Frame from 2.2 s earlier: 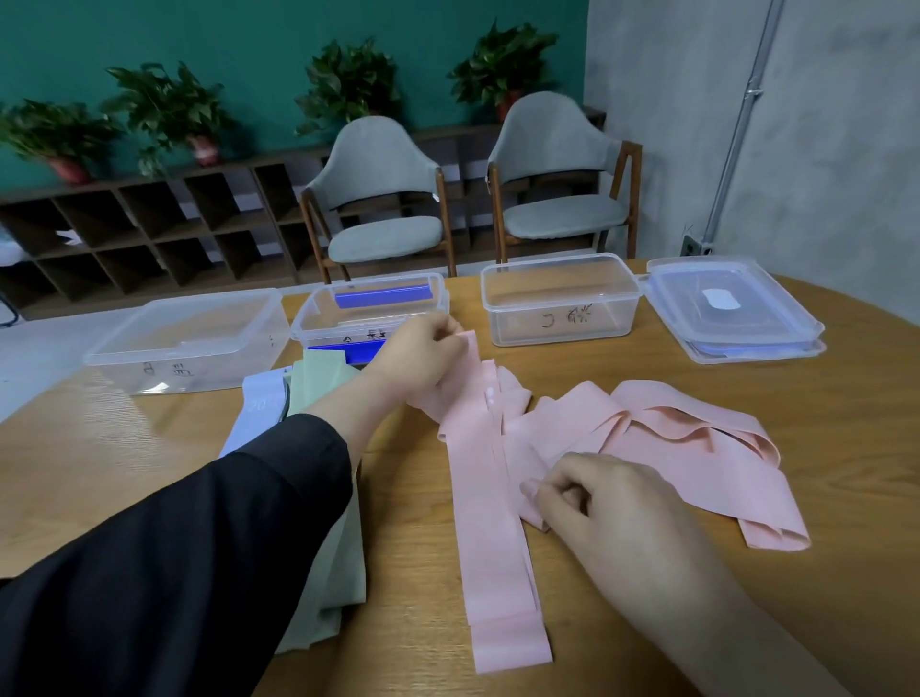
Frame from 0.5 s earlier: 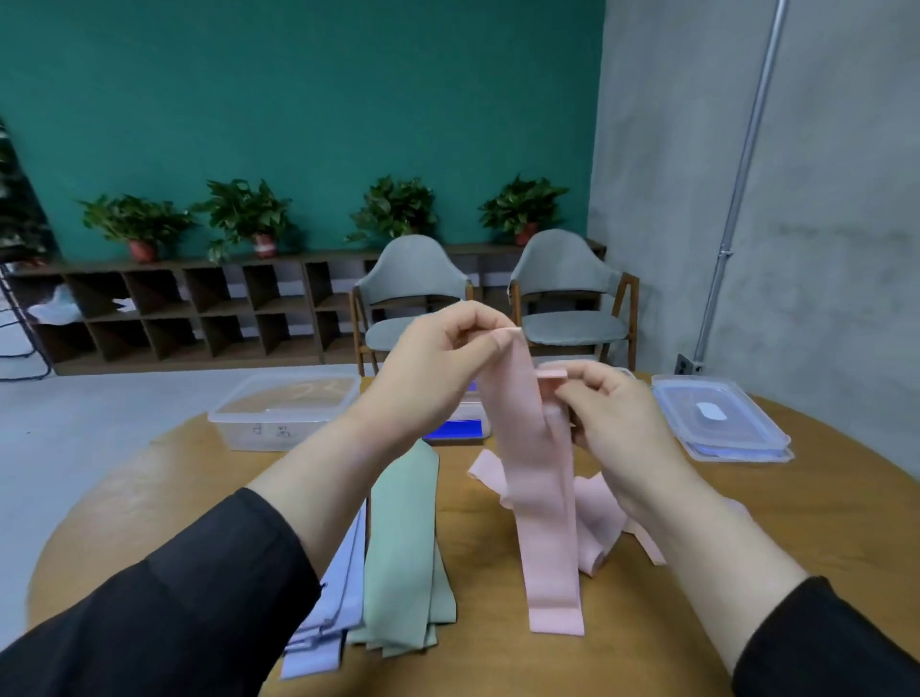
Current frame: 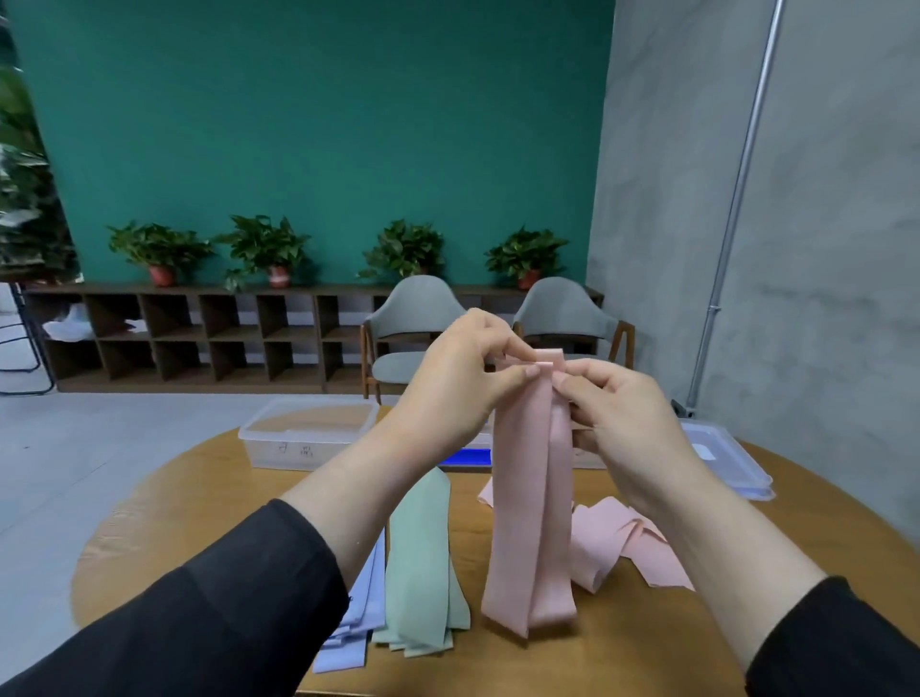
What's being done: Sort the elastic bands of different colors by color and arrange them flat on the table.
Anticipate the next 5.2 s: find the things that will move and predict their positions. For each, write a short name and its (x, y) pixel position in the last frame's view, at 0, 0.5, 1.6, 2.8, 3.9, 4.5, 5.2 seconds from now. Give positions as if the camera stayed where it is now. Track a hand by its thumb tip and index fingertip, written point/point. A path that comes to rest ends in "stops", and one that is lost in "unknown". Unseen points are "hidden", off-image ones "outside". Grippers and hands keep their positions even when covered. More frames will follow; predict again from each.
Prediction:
pink elastic band: (516, 496) (525, 486) (524, 577) (536, 618) stops
pink elastic band: (556, 503) (548, 560) (516, 651) (516, 651) (516, 651) (516, 651) hidden
pink elastic band: (598, 539) (598, 539) (598, 539) (576, 558) (599, 531) (590, 488) (520, 506)
left hand: (541, 363)/(543, 362) (544, 354)/(545, 338) (510, 461)/(515, 463) (536, 496)/(544, 531) (539, 484)/(545, 487) (564, 452)/(585, 441) (489, 379)/(494, 364)
right hand: (556, 371)/(537, 367) (542, 402)/(531, 391) (570, 540)/(565, 534) (576, 560)/(582, 556) (594, 502)/(597, 499) (601, 475)/(606, 437) (532, 526)/(525, 512)

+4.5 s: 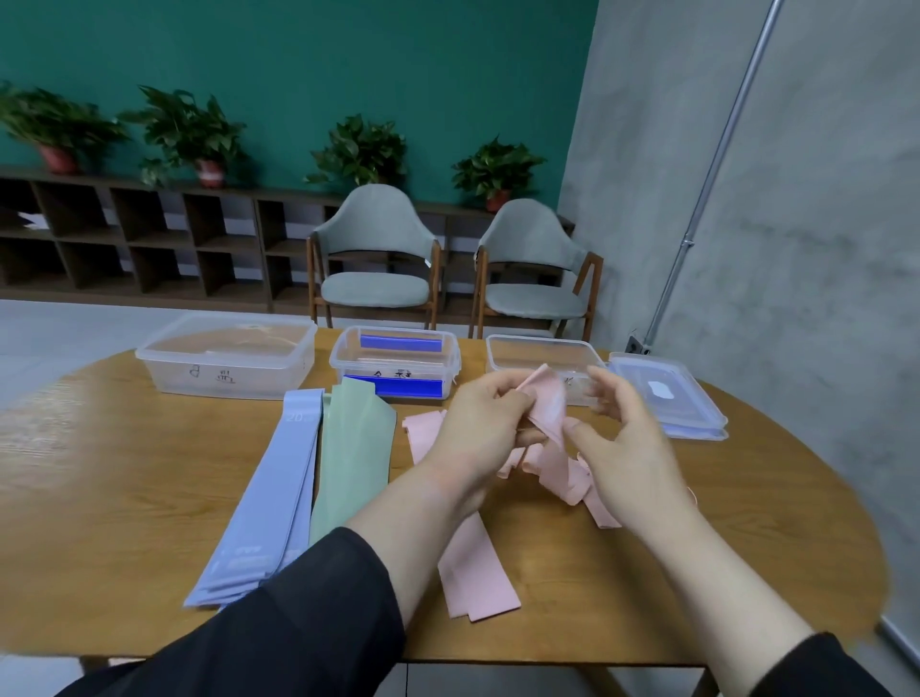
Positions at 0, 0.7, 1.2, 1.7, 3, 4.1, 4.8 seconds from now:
pink elastic band: (549, 428) (469, 446) (463, 569) (440, 498) (440, 498) hidden hidden
pink elastic band: (651, 482) (651, 482) (651, 482) (602, 454) (641, 406) (440, 493) (440, 493)
pink elastic band: hidden (584, 477) (584, 477) (584, 477) (584, 477) (584, 477) (585, 498)
left hand: (525, 389)/(550, 378) (442, 299)/(449, 281) (468, 438)/(479, 431) (546, 471)/(555, 468) (625, 275)/(632, 294) (510, 461)/(509, 477) (546, 466)/(547, 475)
right hand: (565, 416)/(574, 374) (481, 473)/(473, 457) (482, 512)/(469, 502) (598, 475)/(594, 444) (637, 307)/(638, 303) (539, 510)/(539, 512) (583, 497)/(589, 485)

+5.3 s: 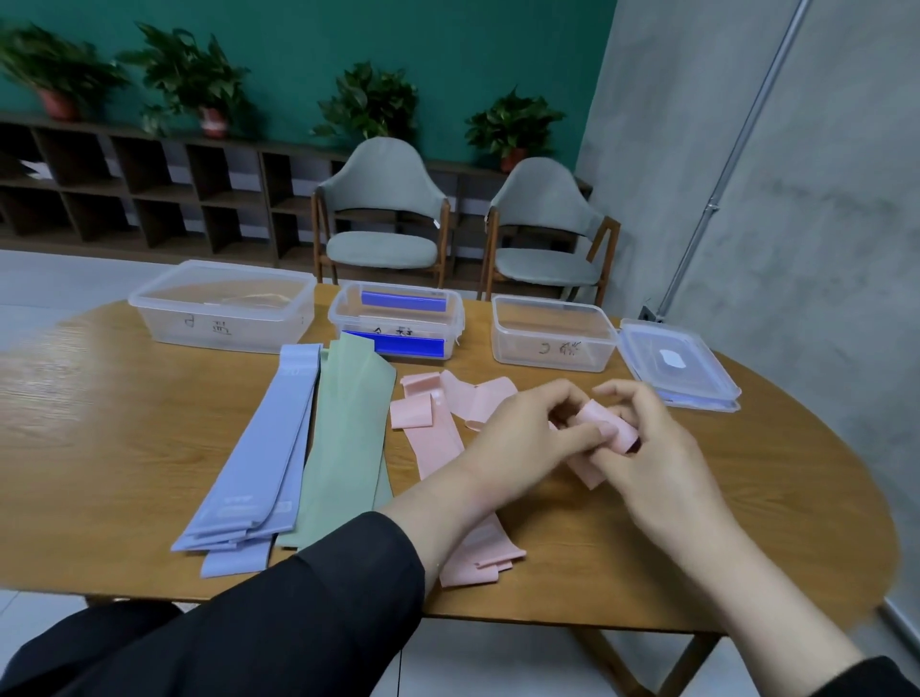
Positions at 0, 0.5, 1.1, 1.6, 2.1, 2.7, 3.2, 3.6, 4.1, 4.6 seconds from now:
pink elastic band: (601, 434) (517, 362) (461, 341) (448, 403) (516, 473) stops
pink elastic band: (479, 398) (479, 398) (479, 398) (479, 398) (503, 391) (516, 401) (563, 407) (576, 402) (618, 393) (600, 352)
left hand: (604, 422)/(598, 422) (496, 221)/(503, 226) (432, 259)/(449, 255) (415, 264)/(412, 249) (497, 406)/(494, 394) (511, 424)/(504, 391) (516, 404)/(529, 402) (548, 393)/(562, 387) (598, 346)/(606, 359) (541, 189)/(565, 206)
right hand: (587, 442)/(594, 397) (543, 413)/(540, 413) (460, 429)/(484, 413) (460, 464)/(463, 478) (505, 436)/(516, 398) (545, 416)/(530, 421) (576, 415)/(574, 399) (574, 406)/(569, 382) (594, 383)/(599, 371) (539, 417)/(534, 408)

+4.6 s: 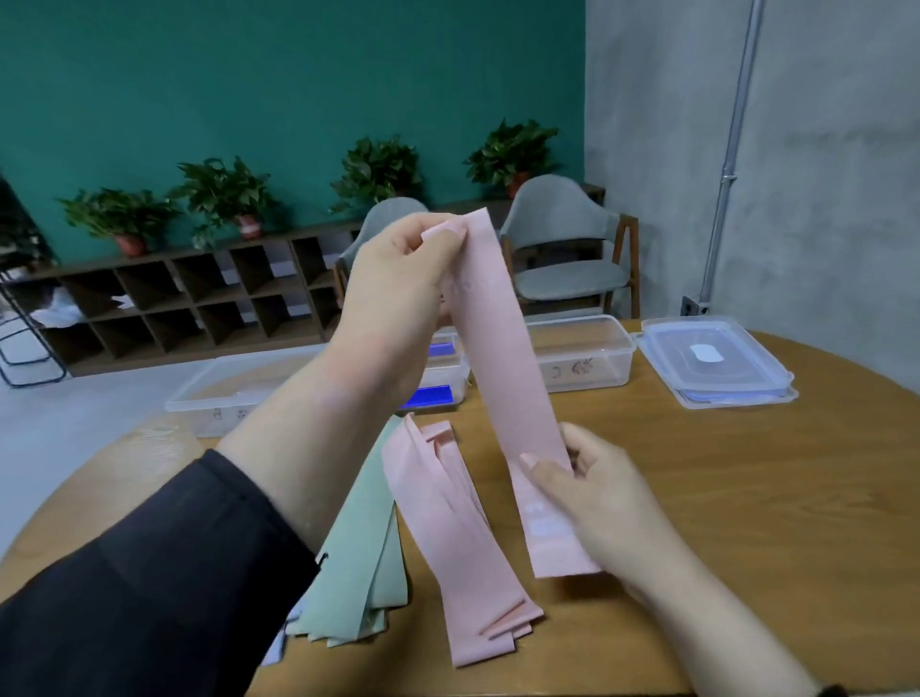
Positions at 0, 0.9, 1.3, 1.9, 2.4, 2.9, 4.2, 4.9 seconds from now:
pink elastic band: (513, 395) (445, 521) (451, 521) (494, 450) (510, 510) (513, 516) (501, 499) (601, 459)
left hand: (455, 231)/(482, 242) (430, 445)/(435, 412) (437, 435)/(441, 433) (463, 318)/(491, 315) (471, 406)/(484, 389) (487, 464)/(496, 446) (469, 397)/(472, 368) (574, 351)/(579, 322)
right hand: (523, 458)/(516, 450) (447, 561)/(455, 497) (457, 531)/(486, 451) (495, 486)/(492, 477) (509, 519)/(521, 462) (519, 521)/(522, 483) (517, 520)/(526, 448) (620, 484)/(635, 433)

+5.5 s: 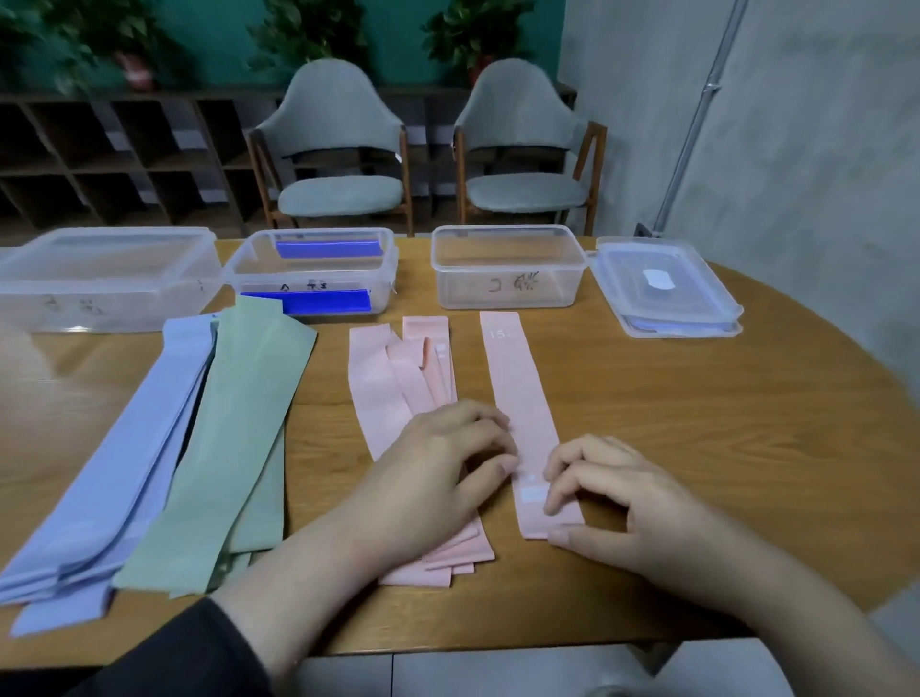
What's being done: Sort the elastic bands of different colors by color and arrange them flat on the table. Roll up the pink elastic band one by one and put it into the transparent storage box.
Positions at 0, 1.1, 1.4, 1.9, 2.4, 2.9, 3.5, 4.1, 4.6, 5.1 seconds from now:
pink elastic band: (523, 417) (524, 420) (523, 415) (522, 412) (525, 411) (524, 406) (523, 400) (527, 399) (527, 395) (527, 385)
left hand: (514, 458)/(520, 457) (537, 534)/(529, 517) (535, 514)/(525, 518) (531, 515)/(524, 499) (528, 488)/(522, 499) (529, 495)/(524, 482) (530, 493)/(527, 467) (526, 478)/(529, 456) (525, 461)/(531, 460) (531, 457)/(523, 455)
right hand: (550, 539)/(552, 521) (558, 536)/(555, 534) (554, 520)/(549, 519) (561, 518)/(543, 508) (559, 499)/(551, 503) (558, 496)/(541, 490) (552, 481)/(536, 478) (549, 488)/(535, 473) (547, 477)/(534, 465) (542, 450)/(537, 451)

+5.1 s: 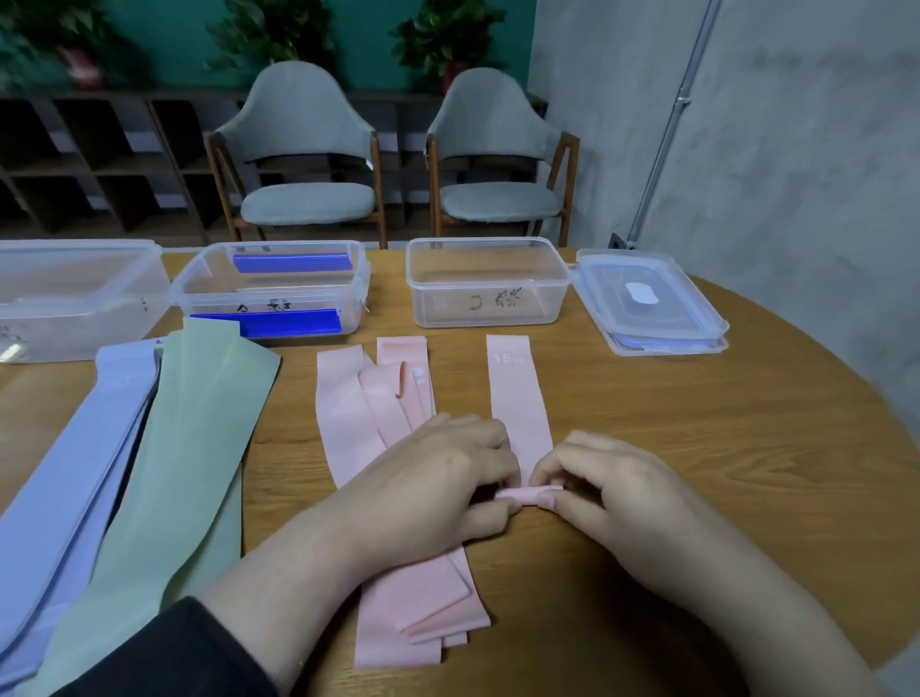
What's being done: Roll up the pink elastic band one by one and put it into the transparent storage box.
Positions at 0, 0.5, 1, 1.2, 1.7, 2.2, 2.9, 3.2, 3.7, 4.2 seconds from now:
left hand: (526, 502)/(516, 497) (524, 506)/(521, 472) (517, 485)/(518, 482) (525, 508)/(525, 474) (525, 484)/(527, 468) (517, 485)/(522, 468) (519, 492)/(517, 466) (521, 479)/(517, 465) (519, 486)/(518, 460) (519, 488)/(515, 462)
right hand: (537, 494)/(532, 494) (542, 489)/(526, 481) (541, 498)/(532, 490) (540, 491)/(524, 480) (544, 485)/(527, 480) (537, 484)/(524, 474) (540, 480)/(524, 469) stops

